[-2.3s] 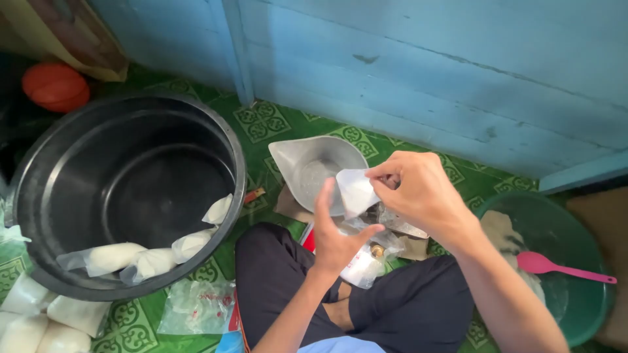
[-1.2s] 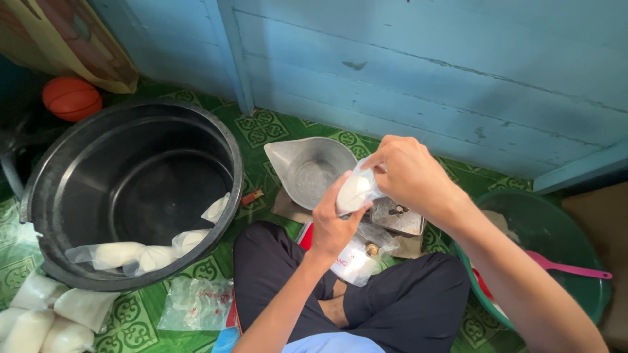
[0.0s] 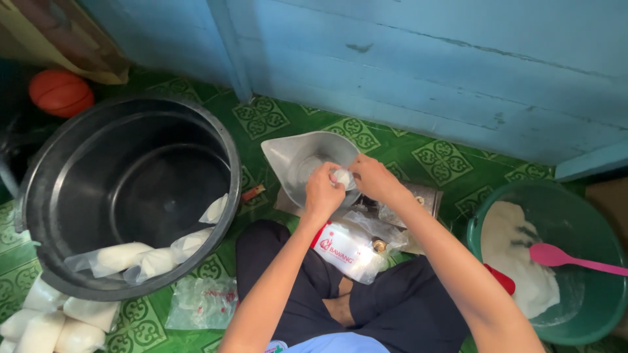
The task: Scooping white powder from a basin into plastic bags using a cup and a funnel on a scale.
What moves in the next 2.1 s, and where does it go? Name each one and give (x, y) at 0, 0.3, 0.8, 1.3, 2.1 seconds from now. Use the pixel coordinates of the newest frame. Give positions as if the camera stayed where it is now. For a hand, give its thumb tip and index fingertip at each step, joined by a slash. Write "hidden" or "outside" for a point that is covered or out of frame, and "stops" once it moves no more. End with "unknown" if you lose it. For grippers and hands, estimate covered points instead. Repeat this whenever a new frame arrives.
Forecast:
right hand: (357, 178)/(354, 178) (360, 177)/(353, 176) (354, 177)/(360, 157) (357, 172)/(352, 166) (354, 183)/(361, 184)

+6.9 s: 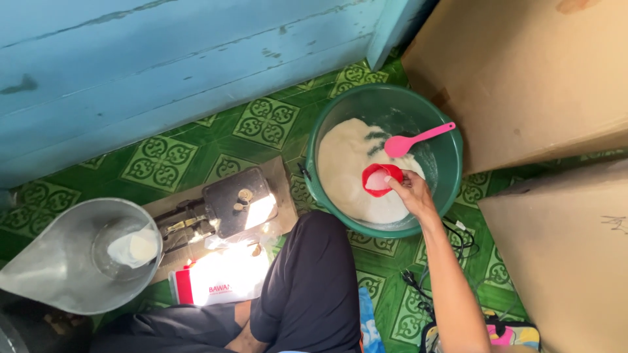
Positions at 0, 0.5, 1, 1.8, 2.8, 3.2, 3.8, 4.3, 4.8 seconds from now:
red plastic cup: (382, 179) (311, 190) (135, 239) (90, 260) (91, 261) (84, 262) stops
right hand: (385, 179)/(395, 174) (315, 192)/(326, 176) (119, 263)/(154, 210) (89, 288)/(100, 240) (97, 287)/(98, 244) (91, 288)/(90, 245) (94, 289)/(93, 245) (95, 288)/(92, 245) (93, 288)/(87, 243)

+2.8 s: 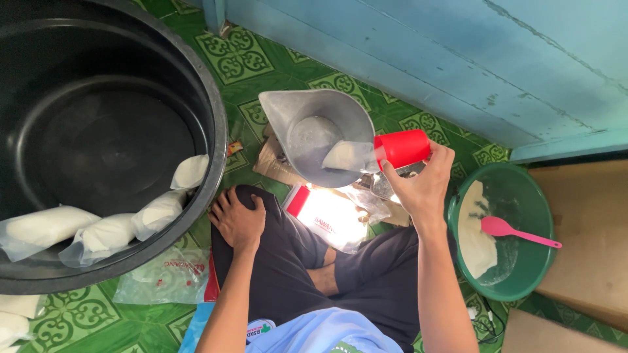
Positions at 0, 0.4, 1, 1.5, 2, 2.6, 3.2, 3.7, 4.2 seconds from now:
right hand: (383, 167)/(424, 144) (380, 165)/(422, 141) (381, 167)/(422, 142) (381, 167)/(423, 141) (380, 166)/(422, 138) (379, 168)/(421, 140) (378, 168)/(421, 140) (378, 168)/(418, 138) (395, 164)/(424, 149)

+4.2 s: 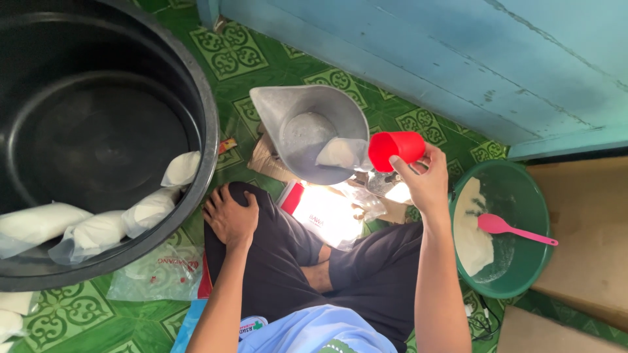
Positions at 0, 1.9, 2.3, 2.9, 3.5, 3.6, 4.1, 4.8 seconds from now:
clear plastic bag of white powder: (341, 154) (341, 154) (341, 154) (341, 154) (350, 152) (344, 146) (347, 146) (348, 142)
red plastic cup: (396, 150) (464, 239) (458, 239) stops
right hand: (387, 161)/(417, 147) (461, 233)/(468, 248) (489, 251)/(485, 252) (457, 195)/(448, 192) (367, 155)/(367, 166) (364, 148)/(364, 158) (367, 150)/(369, 158) (357, 143)/(354, 136)

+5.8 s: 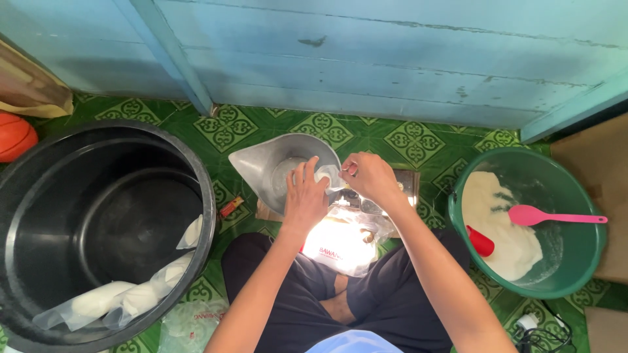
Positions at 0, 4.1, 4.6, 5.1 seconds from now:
red plastic cup: (480, 241) (522, 228) (525, 228) (498, 195)
right hand: (343, 177)/(344, 172) (527, 232)/(547, 227) (534, 230)/(551, 229) (514, 197)/(524, 188)

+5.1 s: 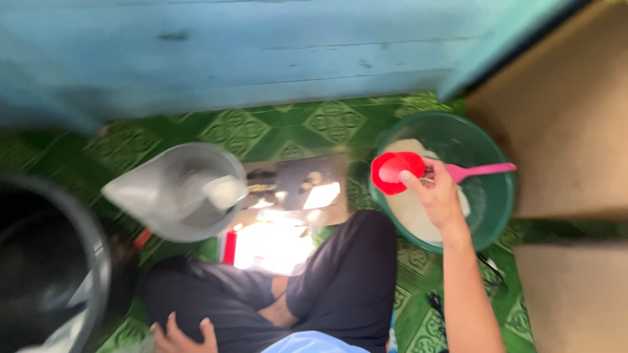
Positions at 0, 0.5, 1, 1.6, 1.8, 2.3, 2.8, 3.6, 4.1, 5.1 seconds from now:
red plastic cup: (397, 172) (259, 171) (222, 172) (216, 170) (216, 170) (214, 171) (216, 171) (211, 174) stops
left hand: (203, 320)/(173, 317) (197, 326)/(167, 322) (192, 329)/(163, 323) stops
right hand: (404, 174)/(417, 160) (256, 182)/(274, 150) (219, 193)/(232, 150) (218, 193)/(225, 150) (217, 193)/(224, 150) (216, 195)/(222, 151) (218, 194)/(225, 152) (212, 197)/(219, 155) stops

